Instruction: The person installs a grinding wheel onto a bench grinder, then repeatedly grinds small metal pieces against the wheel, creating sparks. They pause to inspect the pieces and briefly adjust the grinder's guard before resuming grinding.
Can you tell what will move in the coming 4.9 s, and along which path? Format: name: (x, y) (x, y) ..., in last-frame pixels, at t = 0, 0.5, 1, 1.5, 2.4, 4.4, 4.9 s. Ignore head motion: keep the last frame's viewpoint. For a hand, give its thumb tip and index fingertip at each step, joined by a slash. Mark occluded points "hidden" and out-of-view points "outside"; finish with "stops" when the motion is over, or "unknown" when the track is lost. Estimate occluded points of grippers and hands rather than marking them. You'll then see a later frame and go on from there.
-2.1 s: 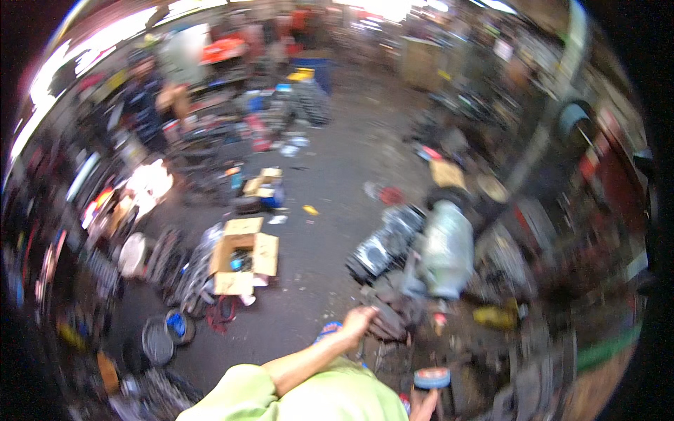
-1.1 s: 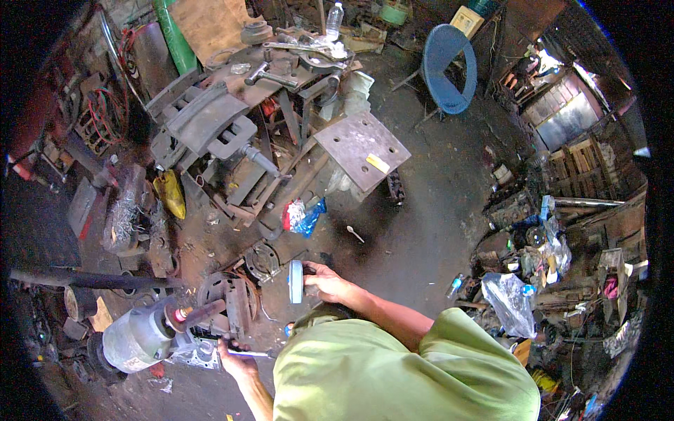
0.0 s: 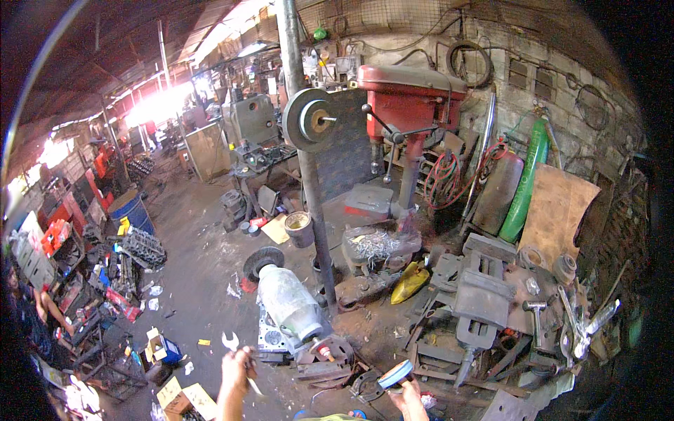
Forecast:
small grinding wheel with orange label: (396, 375) (405, 387) hidden hidden (355, 136) (323, 118) hidden
larger blue-grey grinding wheel: (315, 121) (315, 121) (316, 118) (329, 119) (169, 296) (247, 396) (325, 402)
open-end steel wrench: (241, 362) (261, 183) (307, 130) (238, 192) (144, 310) (235, 406) (305, 408)
round metal flange washer: hidden hidden hidden hidden hidden (397, 297) (366, 397)
left hand: (246, 349)/(250, 352) (274, 160)/(280, 167) (319, 131)/(301, 137) (332, 120)/(324, 126) (159, 305)/(158, 305) (247, 402)/(244, 401) (318, 416)/(304, 411)
right hand: (397, 377)/(400, 370) (404, 392)/(406, 384) (419, 406)/(415, 400) (412, 396)/(413, 388) (359, 143)/(360, 143) (395, 277)/(391, 279) (357, 403)/(353, 391)

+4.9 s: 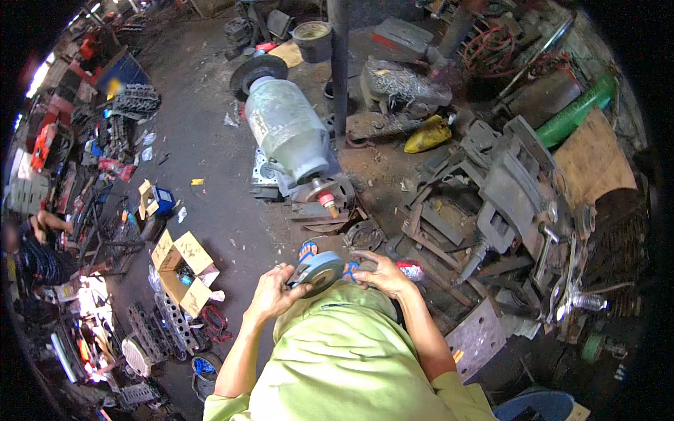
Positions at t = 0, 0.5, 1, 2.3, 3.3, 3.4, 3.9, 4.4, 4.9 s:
larger blue-grey grinding wheel: (319, 273) (351, 221) (348, 217) (332, 205) (325, 193) (326, 196) stops
open-end steel wrench: (294, 276) (324, 238) (320, 236) hidden hidden (278, 223) (261, 222) (302, 217) (301, 215)
round metal flange washer: (366, 267) (388, 217) (388, 208) hidden (371, 197) (368, 226) (353, 235) (342, 219) (345, 216)
left hand: (308, 288)/(293, 278) (333, 245)/(325, 222) (334, 241)/(326, 218) (316, 231)/(310, 204) (313, 220)/(300, 193) (295, 221)/(284, 200) (281, 222)/(278, 207) (314, 225)/(321, 184) (312, 226)/(321, 186)
right hand: (355, 275)/(353, 256) (374, 226)/(369, 202) (375, 219)/(366, 196) (364, 209)/(358, 184) (363, 204)/(358, 189) (369, 211)/(363, 206) (366, 217)/(350, 221) (347, 217)/(339, 209) (325, 219)/(342, 212)

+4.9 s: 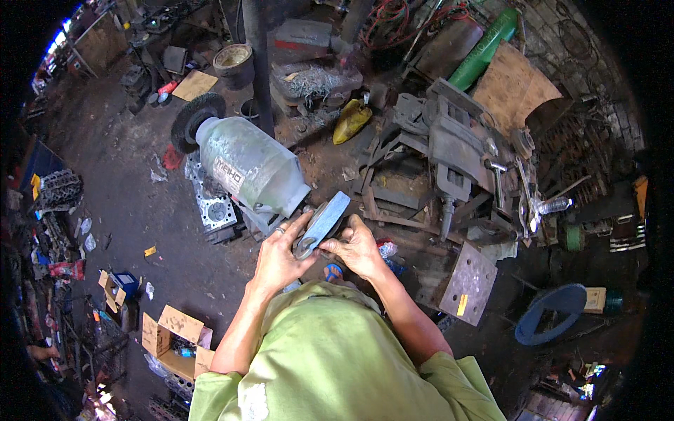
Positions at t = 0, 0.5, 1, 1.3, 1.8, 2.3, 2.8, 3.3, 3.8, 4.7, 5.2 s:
left hand: (315, 253)/(309, 213) (318, 249)/(304, 212) (318, 243)/(300, 213) (319, 243)/(301, 215) (328, 241)/(310, 210) stops
right hand: (321, 241)/(331, 227) (331, 243)/(339, 234) (336, 241)/(336, 227) (333, 239)/(338, 225) (342, 231)/(347, 225) (342, 226)/(343, 225) (347, 240)/(348, 224) (353, 241)/(352, 229) (347, 251)/(343, 240) (342, 248)/(344, 237) (342, 230)/(348, 225)

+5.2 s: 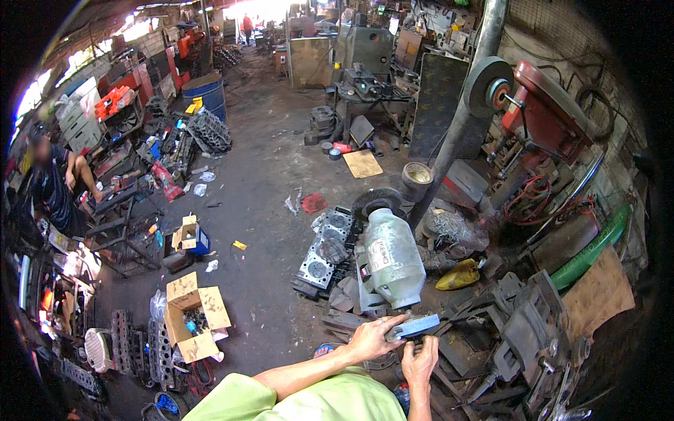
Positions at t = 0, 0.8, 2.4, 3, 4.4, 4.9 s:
open-end steel wrench: hidden hidden (374, 373) (389, 366) (384, 348) (380, 345)
left hand: (401, 342)/(405, 315) (403, 341)/(407, 314) (387, 378)/(385, 380) (386, 306)/(386, 311) (418, 314)/(411, 321) (419, 312)/(416, 321)
right hand: (414, 342)/(420, 342) (412, 343)/(418, 345) (356, 388)/(361, 375) (376, 381)/(379, 376) (373, 346)/(378, 341) (368, 345)/(370, 343)

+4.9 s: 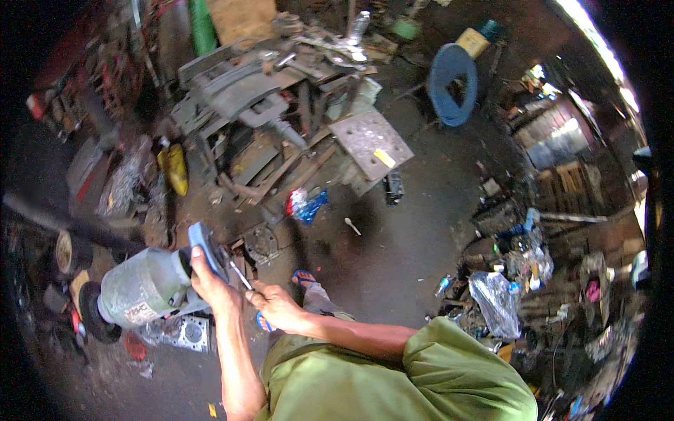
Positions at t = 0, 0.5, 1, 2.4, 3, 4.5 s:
open-end steel wrench: (243, 279) (286, 263) (288, 225) (258, 117) (275, 228) hidden
left hand: (193, 250)/(207, 245) (215, 239)/(227, 253) (246, 310)/(238, 311) (299, 367)/(299, 372) (275, 335)/(275, 339) (330, 398)/(336, 394)
right hand: (246, 294)/(243, 289) (292, 283)/(287, 279) (296, 236)/(295, 236) (273, 116)/(266, 108) (285, 229)/(286, 229) (261, 315)/(263, 311)

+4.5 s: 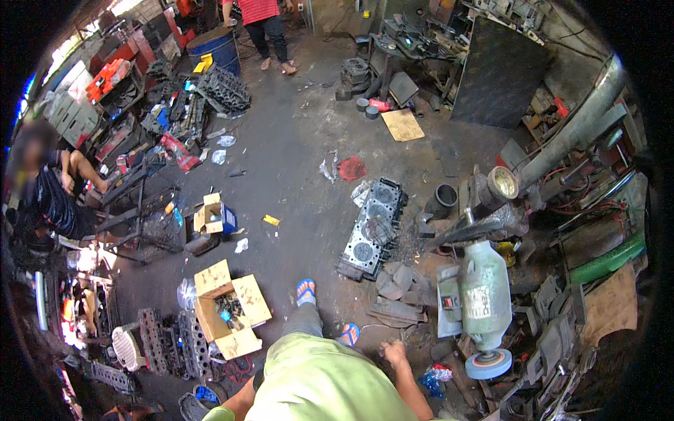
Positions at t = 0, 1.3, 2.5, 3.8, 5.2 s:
open-end steel wrench: hidden hidden (280, 68) (375, 18) (449, 15)
left hand: (267, 363)/(266, 367) (232, 225)/(231, 228) (279, 67)/(277, 70) (371, 16)/(371, 19) (449, 16)/(448, 16)
right hand: (382, 344)/(382, 344) (349, 164)/(353, 170) (348, 79)/(349, 84) (388, 29)/(390, 32) (466, 38)/(467, 40)

